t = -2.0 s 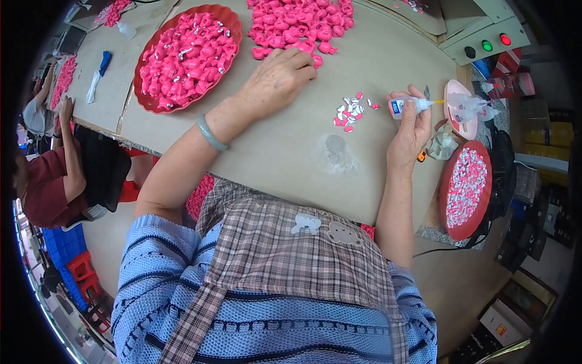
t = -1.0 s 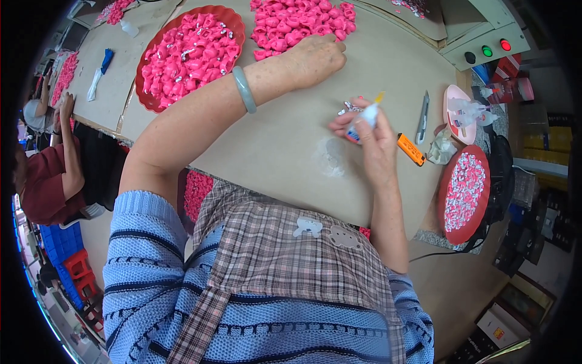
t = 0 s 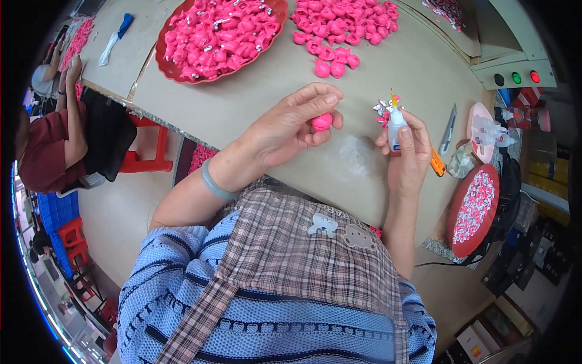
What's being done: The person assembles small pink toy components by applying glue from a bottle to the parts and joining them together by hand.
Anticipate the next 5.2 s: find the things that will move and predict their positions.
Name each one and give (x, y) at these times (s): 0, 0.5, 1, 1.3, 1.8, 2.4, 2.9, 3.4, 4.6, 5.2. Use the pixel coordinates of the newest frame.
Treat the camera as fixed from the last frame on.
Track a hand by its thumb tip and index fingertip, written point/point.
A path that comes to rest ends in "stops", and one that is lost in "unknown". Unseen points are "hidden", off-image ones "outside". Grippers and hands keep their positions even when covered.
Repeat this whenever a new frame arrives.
small glue bottle with yellow nozzle: (397, 129) (409, 122) (406, 144) (400, 147) (397, 146) (395, 146) (397, 145) (391, 143) (418, 127) (386, 112)
pink plastic toy head: (322, 121) (338, 125) (339, 124) (339, 125) (339, 126) (339, 127) (338, 122) (336, 120) (329, 119) (323, 125)
left hand: (327, 95)/(339, 110) (329, 117)/(351, 110) stops
right hand: (401, 125)/(399, 112) (416, 124)/(416, 110) (428, 149)/(429, 119) (416, 153)/(422, 124) (410, 151)/(418, 126) (403, 151)/(415, 127) (405, 151)/(419, 127) (399, 147)/(412, 122) (411, 125)/(426, 115) (384, 110)/(383, 105)

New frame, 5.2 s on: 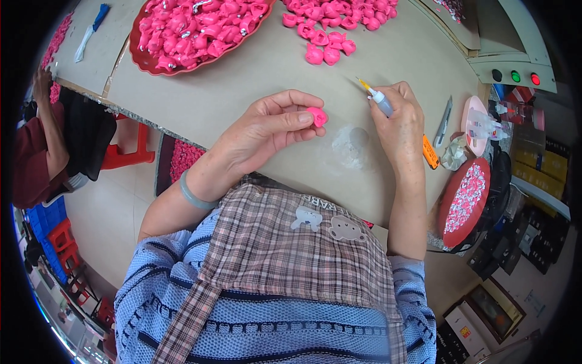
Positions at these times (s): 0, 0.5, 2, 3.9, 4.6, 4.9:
small glue bottle with yellow nozzle: (382, 103) (384, 108) (379, 134) (361, 147) (364, 149) (352, 156)
pink plastic toy head: (316, 117) (318, 118) (325, 120) (326, 131) stops
tiny white and pink eye piece: hidden (356, 108) (351, 123) (334, 133) stops
left hand: (306, 113)/(320, 104) (308, 115)/(324, 105) (315, 114)/(331, 108) (328, 130)/(331, 127) stops
right hand: (380, 101)/(379, 95) (360, 105)/(358, 103) (351, 129)/(354, 115) (332, 141)/(339, 127) (339, 140)/(345, 124) (337, 139)/(342, 130)

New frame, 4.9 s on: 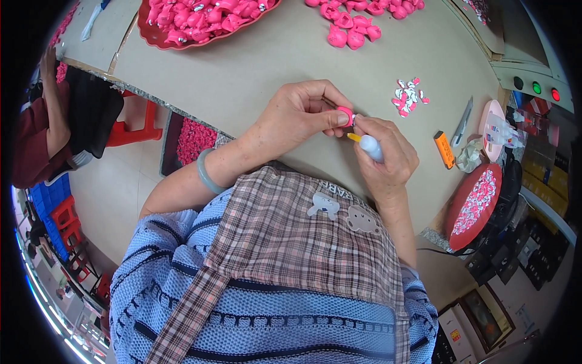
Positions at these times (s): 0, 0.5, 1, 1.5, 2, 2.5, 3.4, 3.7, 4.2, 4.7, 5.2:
small glue bottle with yellow nozzle: (370, 147) (366, 149) (366, 150) (365, 148) (362, 151) (388, 140) (375, 142) (373, 146) (372, 146) (372, 143) (379, 139)

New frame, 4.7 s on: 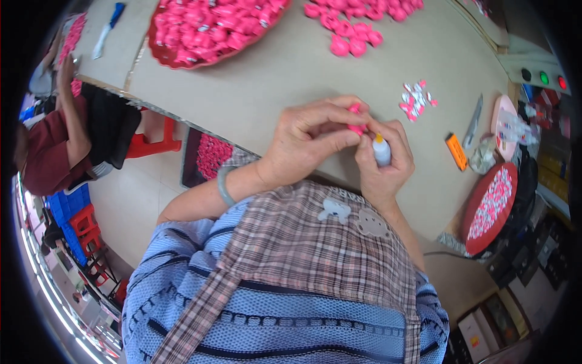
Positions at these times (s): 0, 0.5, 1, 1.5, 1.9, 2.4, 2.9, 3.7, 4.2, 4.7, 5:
small glue bottle with yellow nozzle: (382, 151) (388, 147) (385, 145) (388, 143) (394, 132) (429, 134) (425, 149) (418, 148) stops
pink plastic toy head: (339, 46) (339, 46) (343, 50) (332, 64) (343, 86) (357, 119) (358, 120) (357, 121) (354, 118) stops
left hand: (352, 137)/(364, 119) (226, 16)/outside (343, 62)/(340, 46) (344, 74)/(342, 59) (345, 108)/(355, 105) (347, 111)/(367, 103) (348, 115)/(365, 105) (348, 115)/(363, 107) (345, 112)/(357, 105) stops
right hand: (358, 136)/(369, 117) (366, 136)/(370, 119) (362, 135)/(366, 120) (365, 134)/(368, 122) (395, 130)/(401, 114) (426, 133)/(439, 115) (438, 157)/(448, 120) (425, 155)/(440, 121) unknown

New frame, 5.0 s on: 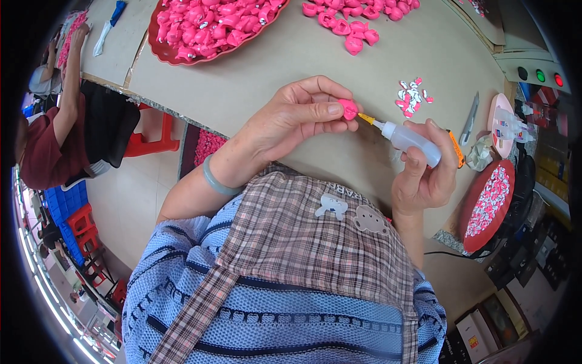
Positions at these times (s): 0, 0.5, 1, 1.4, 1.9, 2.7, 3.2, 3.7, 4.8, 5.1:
small glue bottle with yellow nozzle: (410, 142) (406, 139) (404, 136) (452, 127) (415, 117) (411, 123) (402, 127) (402, 126) (387, 145) (383, 146)
pink plastic toy head: (347, 109) (347, 108) (347, 108) (346, 106) (348, 107) (343, 109) (344, 113) (347, 113) (352, 126) (351, 124)
tiny white and pink eye piece: hidden hidden hidden hidden hidden (384, 118) (376, 120) (378, 118) (361, 127) (360, 126)
left hand: (336, 104)/(349, 97) (338, 107)/(349, 96) (338, 105)/(349, 95) (334, 99)/(348, 91) (334, 102)/(352, 91) (328, 105)/(348, 94) (331, 113)/(347, 99) (337, 110)/(354, 100) (353, 120)/(358, 119) (353, 119)/(358, 116)
right hand: (404, 147)/(431, 122) (410, 142)/(427, 115) (409, 139)/(425, 111) (445, 125)/(457, 115) (408, 113)/(412, 103) (387, 117)/(384, 109) (379, 119)/(377, 111) (380, 124)/(380, 110) (355, 135)/(365, 120) (352, 134)/(363, 119)

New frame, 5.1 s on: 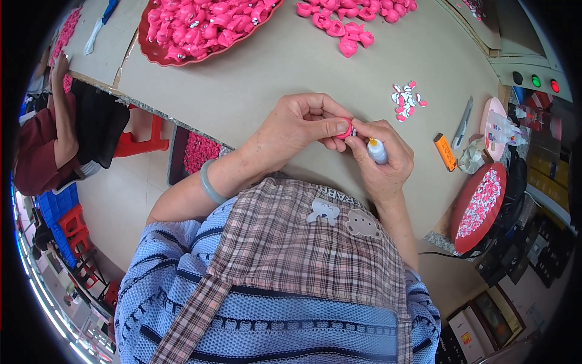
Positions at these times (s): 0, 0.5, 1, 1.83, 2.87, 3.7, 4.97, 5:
small glue bottle with yellow nozzle: (376, 151) (375, 150) (366, 151) (368, 150) (368, 151) hidden (385, 139) (384, 139)
pink plastic toy head: (345, 128) (344, 124) (341, 124) (343, 123) (343, 125) (343, 123) (332, 115) (332, 115)
left hand: (346, 124)/(351, 120) (345, 124)/(352, 117) (345, 124)/(349, 117) (345, 124)/(350, 116) (346, 124)/(351, 116) (346, 122)/(350, 115) (325, 94)/(350, 108) (325, 94)/(350, 108)
right hand: (344, 138)/(357, 123) (358, 134)/(363, 122) stops

